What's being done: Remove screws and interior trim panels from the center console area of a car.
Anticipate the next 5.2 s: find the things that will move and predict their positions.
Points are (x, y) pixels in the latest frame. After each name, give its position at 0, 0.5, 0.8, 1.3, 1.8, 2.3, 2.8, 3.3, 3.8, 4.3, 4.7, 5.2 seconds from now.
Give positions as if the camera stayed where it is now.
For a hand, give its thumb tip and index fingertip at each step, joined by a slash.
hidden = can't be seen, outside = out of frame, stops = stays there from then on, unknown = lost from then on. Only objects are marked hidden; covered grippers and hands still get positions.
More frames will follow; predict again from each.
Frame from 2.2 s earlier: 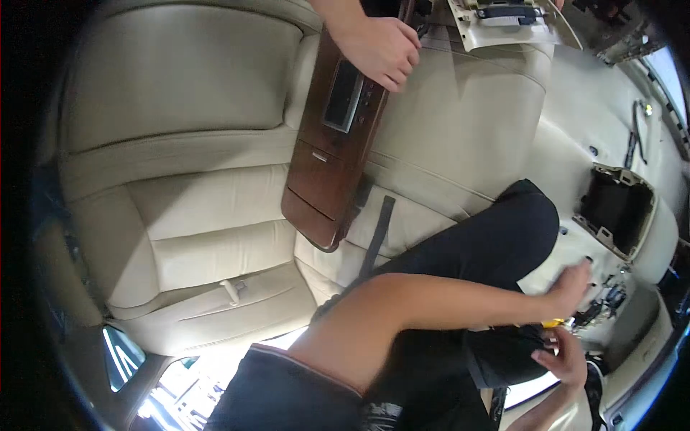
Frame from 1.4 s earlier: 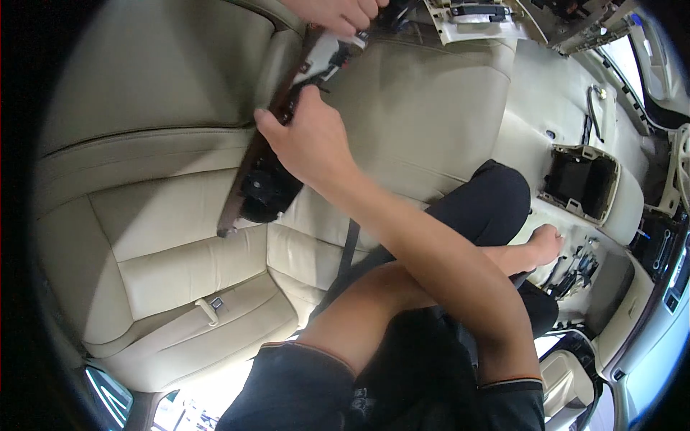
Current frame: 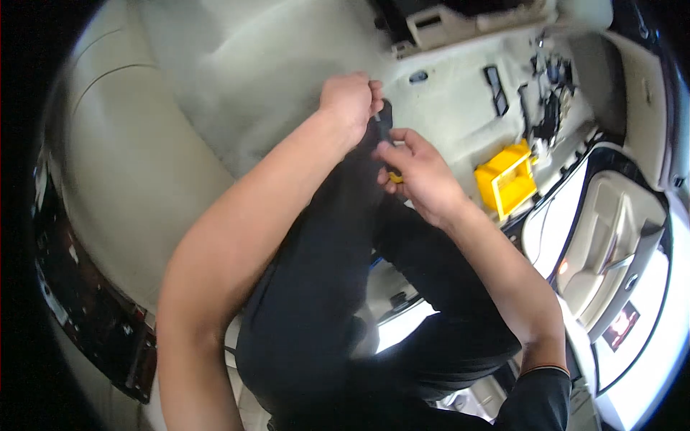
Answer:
black and yellow screwdriver: (385, 140) (395, 126) (409, 107) (395, 100) (390, 100) (389, 97) (388, 94) (396, 94) (403, 82) (398, 79) (415, 84) (410, 82)
small silver screw: hidden (365, 80) (386, 57) (375, 42) (375, 42) (379, 36) (375, 34) (378, 37) (371, 24) (365, 24) (375, 28) (373, 27)
left hand: (365, 74)/(372, 78) (375, 80)/(375, 86) (391, 59)/(393, 67) (378, 43)/(383, 48) (373, 44)/(386, 47) (376, 37)/(391, 43) (372, 35)/(385, 41) (378, 38)/(382, 45) (372, 17)/(366, 12) (377, 17)/(371, 10) (368, 17)/(367, 8) (363, 14)/(363, 3)
right hand: (378, 148)/(378, 142) (401, 142)/(399, 133) (414, 124)/(413, 119) (403, 118)/(399, 112) (400, 122)/(398, 117) (397, 120)/(402, 117) (398, 118)/(406, 115) (407, 119)/(413, 113) (407, 98)/(407, 93) (406, 97)/(404, 95) (421, 96)/(418, 93) (421, 95)/(417, 95)

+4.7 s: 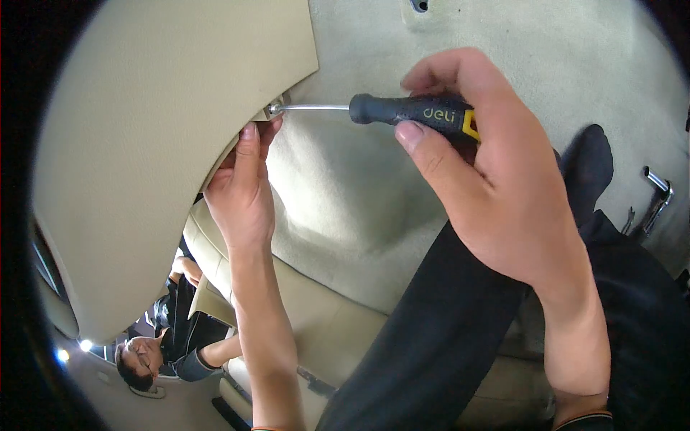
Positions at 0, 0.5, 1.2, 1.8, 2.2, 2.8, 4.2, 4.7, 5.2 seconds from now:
black and yellow screwdriver: (375, 109) (370, 110) (379, 107) (398, 108) (392, 114) (413, 111) (441, 76) (484, 38) (487, 41)
small silver screw: (274, 109) (272, 112) (282, 104) (295, 99) (297, 102) (324, 95) (338, 59) hidden hidden
left hand: (251, 128)/(251, 103) (251, 126)/(247, 104) (258, 114)/(259, 103) (267, 113)/(262, 96) (269, 118)/(268, 101) (372, 98)/(400, 95) (425, 76)/(444, 62) (452, 34)/(496, 26) (392, 34)/outside
right hand: (412, 111)/(420, 88) (420, 97)/(428, 87) (400, 124)/(416, 100) (409, 136)/(438, 103) (394, 133)/(456, 152) (416, 130)/(451, 103) (460, 83)/(494, 93) (516, 73)/(545, 71) (527, 48)/(561, 82)

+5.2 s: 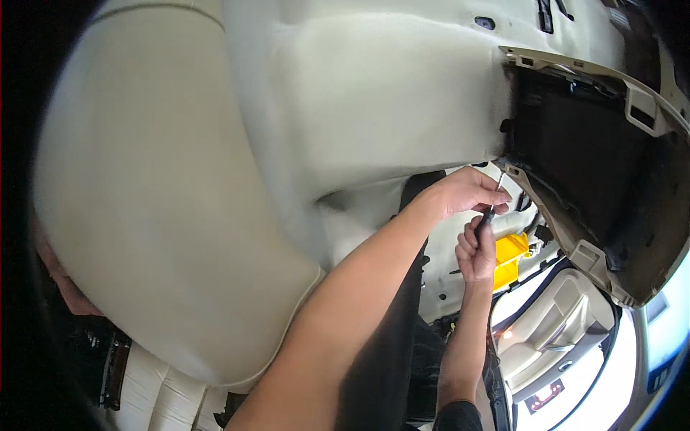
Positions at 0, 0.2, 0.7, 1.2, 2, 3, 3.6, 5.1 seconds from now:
black and yellow screwdriver: (491, 211) (494, 216) (487, 211) (486, 210) (479, 201) (480, 204) (473, 202) (437, 198)
small silver screw: hidden hidden (498, 162) (487, 149) (488, 148) (488, 159) (484, 156) (496, 261)
left hand: (505, 198)/(505, 202) (509, 195)/(512, 196) (501, 179)/(509, 181) (496, 175)/(506, 176) (498, 172)/(496, 172) (491, 156)/(486, 158) (489, 155)/(482, 156) (496, 261)/(491, 269)
right hand: (490, 221)/(476, 229) (504, 225)/(483, 238) (486, 214)/(471, 226) (471, 211)/(471, 217) (474, 218)/(472, 215) (476, 218)/(476, 212) (469, 219)/(473, 214) (423, 203)/(435, 205)

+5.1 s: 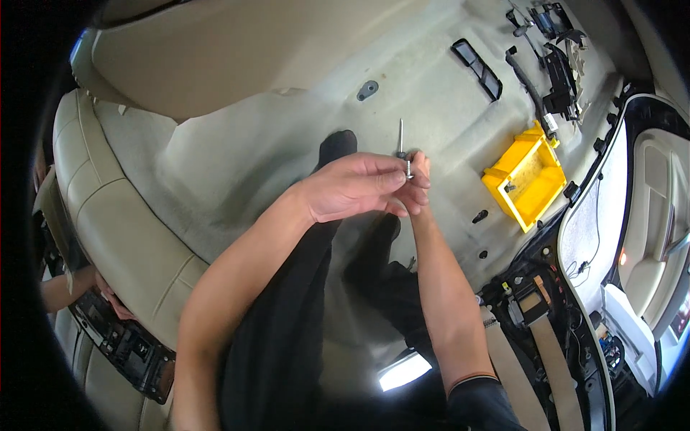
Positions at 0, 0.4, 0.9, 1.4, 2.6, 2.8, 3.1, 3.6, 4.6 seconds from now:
black and yellow screwdriver: (401, 154) (403, 146) (410, 148) (403, 156) (443, 148) (442, 162) (438, 198) (425, 231) (371, 231)
small silver screw: (409, 171) (413, 174) (424, 172) (385, 171) hidden hidden hidden (331, 192) (315, 167)
left hand: (399, 171)/(421, 186) (408, 179)/(426, 183) (412, 173)/(417, 190) (384, 164)/(380, 184) (413, 222)/(410, 213) (407, 199)/(406, 190) (348, 172)/(359, 166) (329, 183)/(327, 190) (304, 164)/(322, 154)
right hand: (388, 167)/(407, 161) (393, 164)/(409, 161) (394, 166)/(410, 163) (393, 165)/(410, 158) (427, 163)/(442, 156) (428, 178)/(432, 167) (428, 218)/(436, 204) (419, 232)/(420, 221) (378, 237)/(359, 207)

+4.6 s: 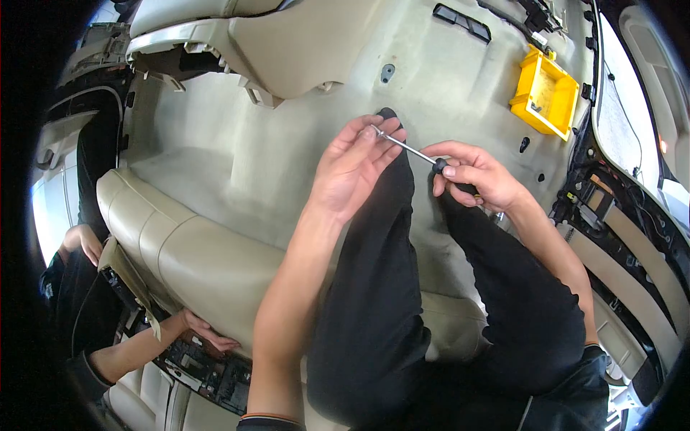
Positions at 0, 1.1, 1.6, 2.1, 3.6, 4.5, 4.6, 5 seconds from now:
black and yellow screwdriver: (440, 166) (393, 155) (364, 123) (356, 115) (375, 79) (363, 84) (363, 86) (379, 99)
small silver screw: (377, 131) (341, 137) (311, 98) (307, 94) hidden hidden hidden (323, 82)
left hand: (368, 131)/(379, 120) (339, 134)/(342, 130) (303, 105)/(318, 98) (299, 100)/(314, 93) (329, 65)/(343, 64) (315, 69)/(328, 67) (324, 76)/(337, 72) (328, 82)/(343, 82)
right hand: (447, 170)/(423, 156) (393, 163)/(388, 159) (369, 126)/(365, 124) (368, 119)/(365, 125) (452, 405)/(456, 393) outside/(508, 430) outside (515, 419)/(517, 402)

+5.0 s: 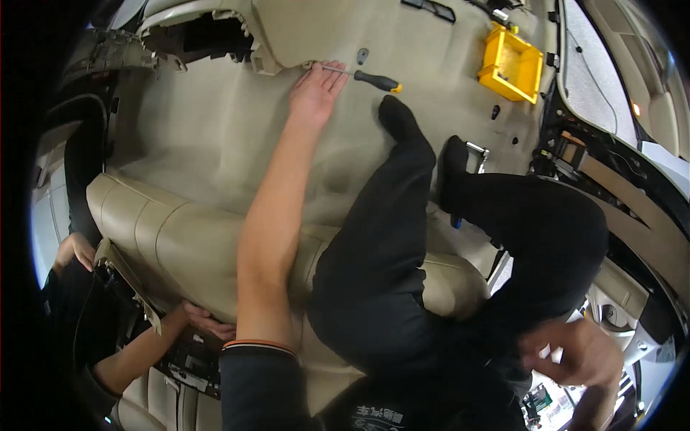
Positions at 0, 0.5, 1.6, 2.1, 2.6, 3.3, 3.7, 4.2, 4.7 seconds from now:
black and yellow screwdriver: (363, 77) (365, 82) (355, 88) (358, 85) stops
small silver screw: (312, 65) (317, 72) (321, 64) (325, 62) (328, 60) (321, 64) (318, 65) stops
left hand: (316, 64)/(330, 64) (315, 71)/(327, 70) (300, 76)/(311, 74) (321, 71)/(323, 67) (319, 71)/(322, 70) (322, 69)/(324, 72) (321, 63)/(328, 68) (329, 65)/(337, 68) (328, 68)/(335, 70)
right hand: (534, 359)/(532, 342) (384, 100)/(388, 86) (374, 95)/(376, 87) (381, 92)/(380, 85) (378, 81)/(374, 85) (376, 92)/(378, 87) (376, 88)/(376, 87) (379, 85)/(371, 95) (376, 84)/(371, 88)

